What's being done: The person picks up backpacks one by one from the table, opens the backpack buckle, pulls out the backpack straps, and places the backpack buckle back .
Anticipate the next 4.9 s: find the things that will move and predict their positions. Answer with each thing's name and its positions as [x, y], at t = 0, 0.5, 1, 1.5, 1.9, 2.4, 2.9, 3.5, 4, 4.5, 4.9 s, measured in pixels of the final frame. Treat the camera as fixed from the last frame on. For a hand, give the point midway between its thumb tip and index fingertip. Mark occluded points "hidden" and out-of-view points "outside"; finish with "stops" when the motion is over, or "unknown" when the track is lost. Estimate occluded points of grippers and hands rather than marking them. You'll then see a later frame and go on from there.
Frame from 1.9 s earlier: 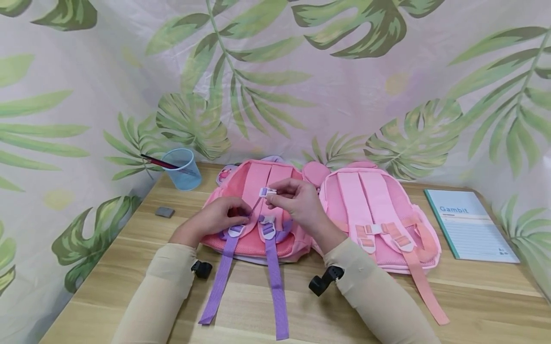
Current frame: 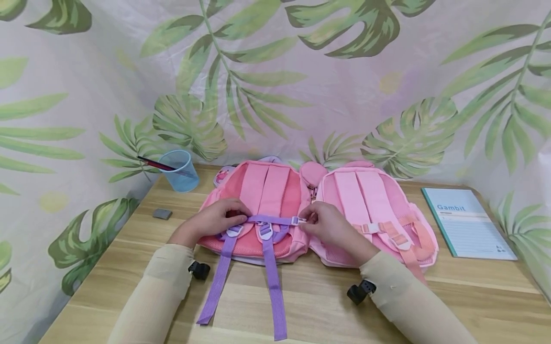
peach chest strap with white buckle: [368, 228] [368, 228] [368, 228] [380, 230] [382, 229] [379, 230] [378, 229] stops
left hand: [240, 216] [249, 205] [311, 210] [345, 220] [354, 228] stops
right hand: [290, 222] [306, 215] [352, 217] [369, 225] [365, 227] [364, 226] [364, 226] [369, 222] [375, 218] [378, 222] [376, 225]

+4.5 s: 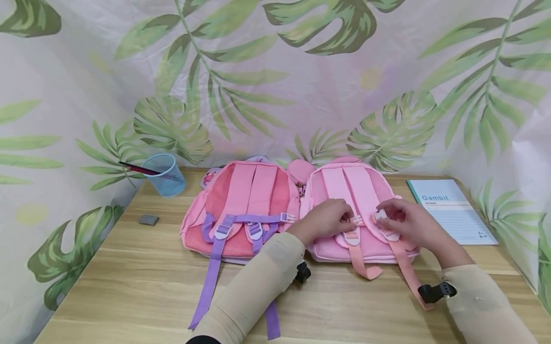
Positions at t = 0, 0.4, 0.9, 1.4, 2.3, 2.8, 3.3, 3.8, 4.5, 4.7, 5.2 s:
peach chest strap with white buckle: [357, 221] [357, 220] [357, 217] [350, 212] [350, 202] stops
left hand: [342, 223] [342, 223] [341, 220] [337, 215] [335, 205] stops
right hand: [365, 216] [363, 220] [365, 218] [352, 217] [349, 208] [352, 200] [349, 205] [346, 205] stops

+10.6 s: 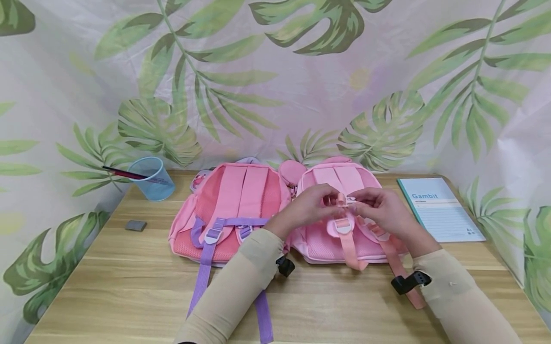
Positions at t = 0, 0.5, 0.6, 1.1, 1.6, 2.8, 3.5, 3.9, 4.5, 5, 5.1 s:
left hand: [332, 207] [332, 211] [332, 212] [332, 216] [331, 217] [334, 204] [334, 204] [334, 205] [335, 211] [335, 218] [335, 218]

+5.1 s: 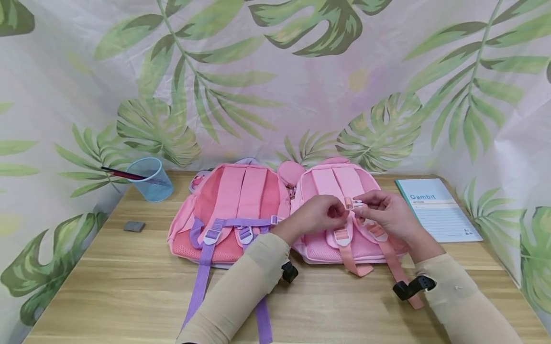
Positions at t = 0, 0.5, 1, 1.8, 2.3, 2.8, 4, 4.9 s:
left hand: [334, 218] [332, 222] [331, 222] [335, 203] [333, 204] [334, 205] [334, 205] [332, 220]

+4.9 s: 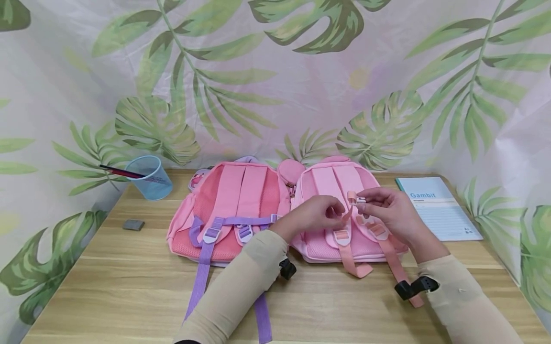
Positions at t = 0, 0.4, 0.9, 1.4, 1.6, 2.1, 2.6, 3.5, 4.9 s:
peach chest strap with white buckle: [353, 199] [353, 200] [358, 199] [362, 196] [362, 196] [364, 195] [379, 200] [393, 218] [391, 224]
right hand: [345, 202] [344, 203] [351, 199] [358, 194] [359, 192] [362, 192] [378, 195] [392, 218] [388, 224]

